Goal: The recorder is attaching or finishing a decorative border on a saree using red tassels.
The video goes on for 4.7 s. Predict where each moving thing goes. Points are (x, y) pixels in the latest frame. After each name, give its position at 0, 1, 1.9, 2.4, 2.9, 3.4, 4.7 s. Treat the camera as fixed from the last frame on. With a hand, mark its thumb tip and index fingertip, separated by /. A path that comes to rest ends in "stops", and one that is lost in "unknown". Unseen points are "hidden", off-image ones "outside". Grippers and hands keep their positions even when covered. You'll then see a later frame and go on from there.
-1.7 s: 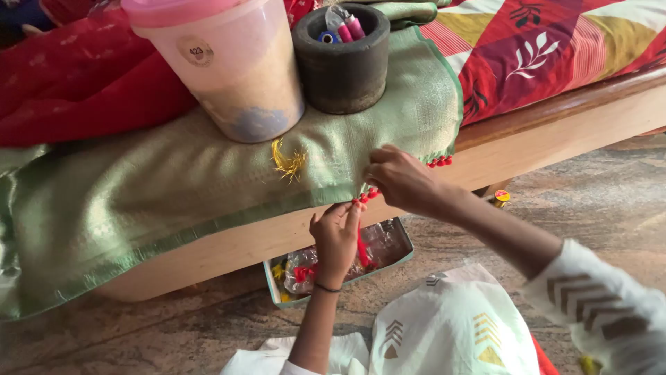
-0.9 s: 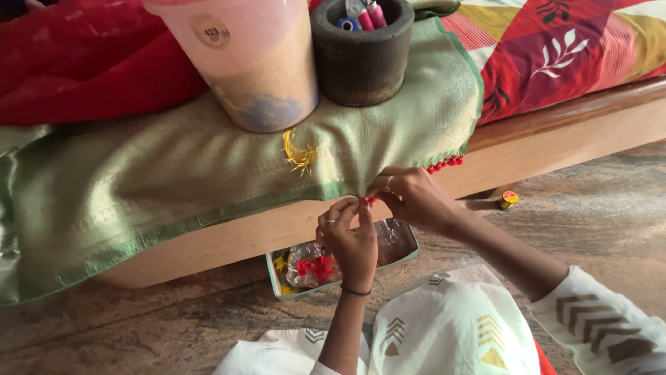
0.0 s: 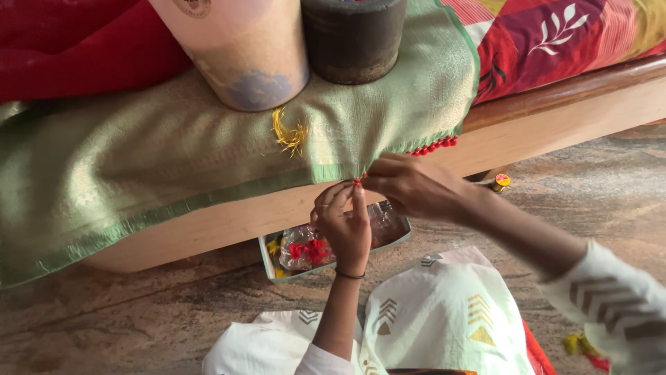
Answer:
short bundle of red thread: hidden (369, 229) (373, 234) (372, 235) (373, 218) (376, 217) (379, 213)
left hand: (359, 188)/(361, 188) (357, 190)/(366, 190) (361, 187)/(361, 184) (360, 188)/(362, 187) (365, 184)/(371, 187) (369, 183)/(370, 182) (370, 176)/(370, 175)
right hand: (386, 193)/(366, 184) (363, 190)/(363, 184) (371, 177)/(365, 175) (385, 194)/(375, 182) (394, 184)/(386, 177) (381, 171)/(379, 173) (378, 184)/(379, 182)

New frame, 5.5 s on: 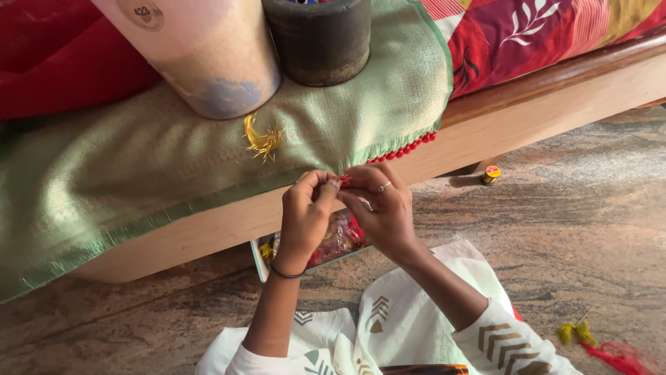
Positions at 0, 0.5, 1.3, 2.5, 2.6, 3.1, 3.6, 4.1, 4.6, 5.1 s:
green silk saree with red tassel border: (213, 162) (214, 166) (213, 164) (218, 161) (216, 162) (215, 164) (213, 163) (219, 166) (227, 153) (219, 159)
short bundle of red thread: (353, 221) (354, 220) (354, 219) (352, 214) (352, 214) (355, 210) (355, 210) (355, 210) (368, 202) (361, 216)
large black-handled scissors: hidden hidden hidden hidden hidden hidden hidden hidden outside (456, 361)
left hand: (335, 180)/(339, 185) (334, 183)/(340, 184) (347, 184)/(348, 183) (340, 177)/(340, 176) (340, 177)/(339, 176) (324, 173)/(327, 177) (343, 158)/(348, 178) (324, 174)/(344, 178) (356, 168)/(336, 169) (335, 176)/(333, 182)
right hand: (344, 193)/(347, 176) (348, 190)/(350, 183) (359, 186)/(360, 187) (350, 186)/(349, 183) (350, 187)/(349, 183) (370, 175)/(372, 175) (359, 161)/(360, 160) (360, 195)/(357, 194) outside outside/(496, 366)

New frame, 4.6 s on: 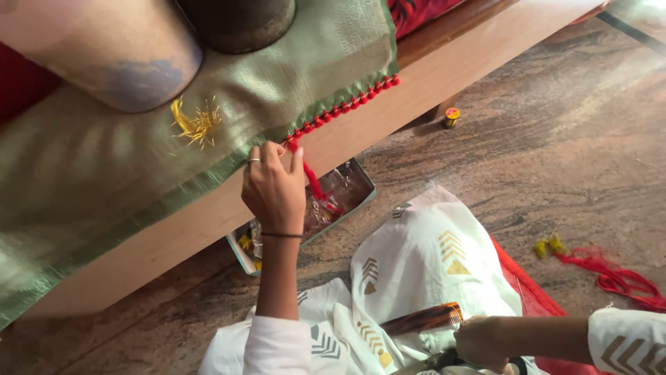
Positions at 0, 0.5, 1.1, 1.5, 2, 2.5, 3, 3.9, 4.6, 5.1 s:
green silk saree with red tassel border: (151, 161) (146, 170) (141, 172) (142, 172) (141, 176) (141, 176) (140, 187) (151, 189) stops
short bundle of red thread: (312, 180) (300, 195) (300, 195) (300, 195) (300, 195) (300, 195) (313, 215) (318, 223) (316, 227) (318, 232)
large black-handled scissors: (442, 361) (438, 315) (381, 225) (381, 223) (388, 220) (403, 212) (405, 220) (404, 226) (402, 219) (402, 220)
left hand: (300, 149)/(279, 155) (280, 163)/(280, 169) (270, 170)/(277, 171) (275, 170)/(280, 173) (268, 168)/(274, 172) (273, 181)/(269, 180) (300, 179)/(293, 168) (309, 188)/(310, 178) stops
right hand: (505, 370)/(494, 359) (484, 341)/(474, 310) (406, 244)/(413, 257) (394, 242)/(404, 252) (408, 233)/(426, 250) (424, 237)/(441, 241) (434, 248)/(447, 250) (438, 235)/(446, 252) (432, 243)/(434, 244) (426, 246)/(443, 247)

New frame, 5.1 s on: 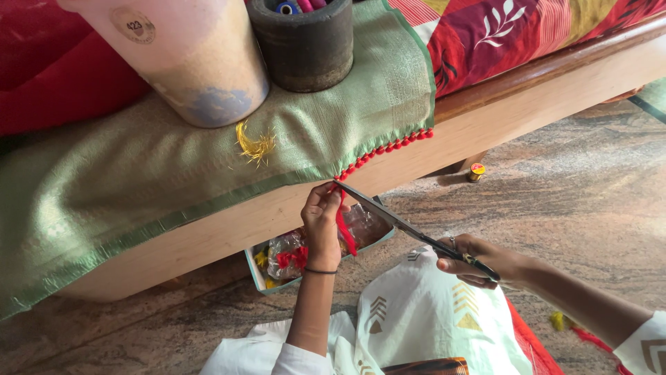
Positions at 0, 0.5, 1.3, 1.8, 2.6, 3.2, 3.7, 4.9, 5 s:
green silk saree with red tassel border: (205, 171) (201, 173) (186, 176) (183, 167) (184, 168) (187, 168) (191, 165) (196, 160) (196, 160)
short bundle of red thread: (344, 226) (348, 211) (331, 230) (316, 245) (312, 238) (302, 241) (325, 235) (348, 204) (342, 212)
large black-handled scissors: (418, 235) (425, 236) (430, 177) (423, 182) (407, 173) (406, 172) (406, 172) outside outside
left hand: (337, 192)/(338, 184) (326, 192)/(325, 177) (321, 175)/(329, 176) (321, 189)/(332, 188) (322, 191)/(333, 191) (323, 187)/(333, 189) (324, 183)/(332, 183) (297, 202)/(309, 196) (272, 213)/(282, 207)
right hand: (439, 263)/(455, 269) (450, 268)/(466, 273) (455, 215)/(480, 203) (455, 219)/(458, 190) (433, 203)/(449, 181) (438, 202)/(451, 180) (437, 203)/(450, 182) (372, 267)/(366, 262) (391, 265)/(390, 275)

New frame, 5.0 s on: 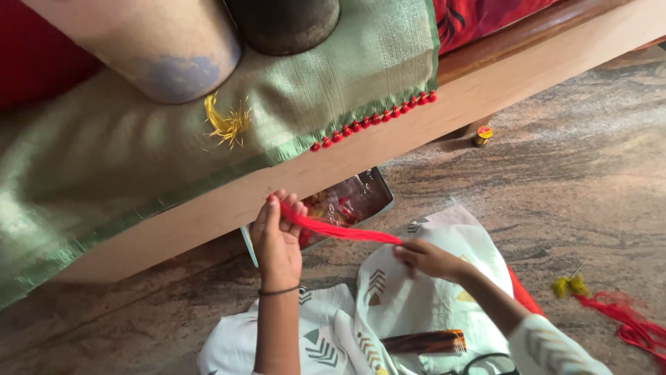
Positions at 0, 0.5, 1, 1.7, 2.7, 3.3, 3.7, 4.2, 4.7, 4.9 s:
green silk saree with red tassel border: (177, 150) (177, 150) (177, 150) (158, 166) (160, 168) (159, 166) (162, 167) stops
short bundle of red thread: (341, 231) (407, 305) stops
left hand: (270, 202)/(281, 195) (295, 215)/(292, 214) (283, 187)/(273, 181) (313, 171)/(318, 168) (318, 172)/(323, 171) (275, 183)/(307, 156) (301, 176)/(313, 163) (330, 166)/(332, 160) (330, 166)/(332, 164) (332, 163)/(332, 156)
right hand: (400, 251)/(399, 261) (489, 293)/(492, 287) (395, 233)/(397, 232) (340, 182)/(331, 169) (333, 172)/(336, 169) (409, 122)/(400, 123) (416, 118)/(410, 120) (376, 146)/(367, 146) (350, 163)/(354, 161) (365, 168)/(367, 165)

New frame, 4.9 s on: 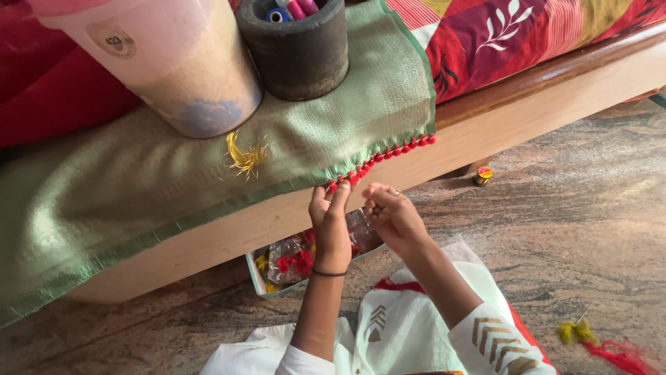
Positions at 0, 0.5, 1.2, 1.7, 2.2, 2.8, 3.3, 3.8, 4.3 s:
short bundle of red thread: (403, 285) (403, 285) (403, 285) (403, 285) (403, 285) (403, 285) (403, 285) (425, 269) (380, 220)
left hand: (343, 184)/(343, 178) (350, 180)/(351, 176) (367, 179)/(375, 177) (364, 194)/(363, 191) (319, 185)/(347, 174) (342, 196)/(340, 187) (297, 183)/(300, 175) (316, 180)/(318, 175) (313, 185)/(317, 182)
right hand: (372, 190)/(374, 187) (375, 170)/(377, 169) (430, 135)/(440, 127) (454, 121)/(457, 116) (468, 135)/(469, 128) (485, 310)/(490, 307) (476, 328)/(473, 329) (426, 281)/(421, 275) (334, 197)/(332, 196)

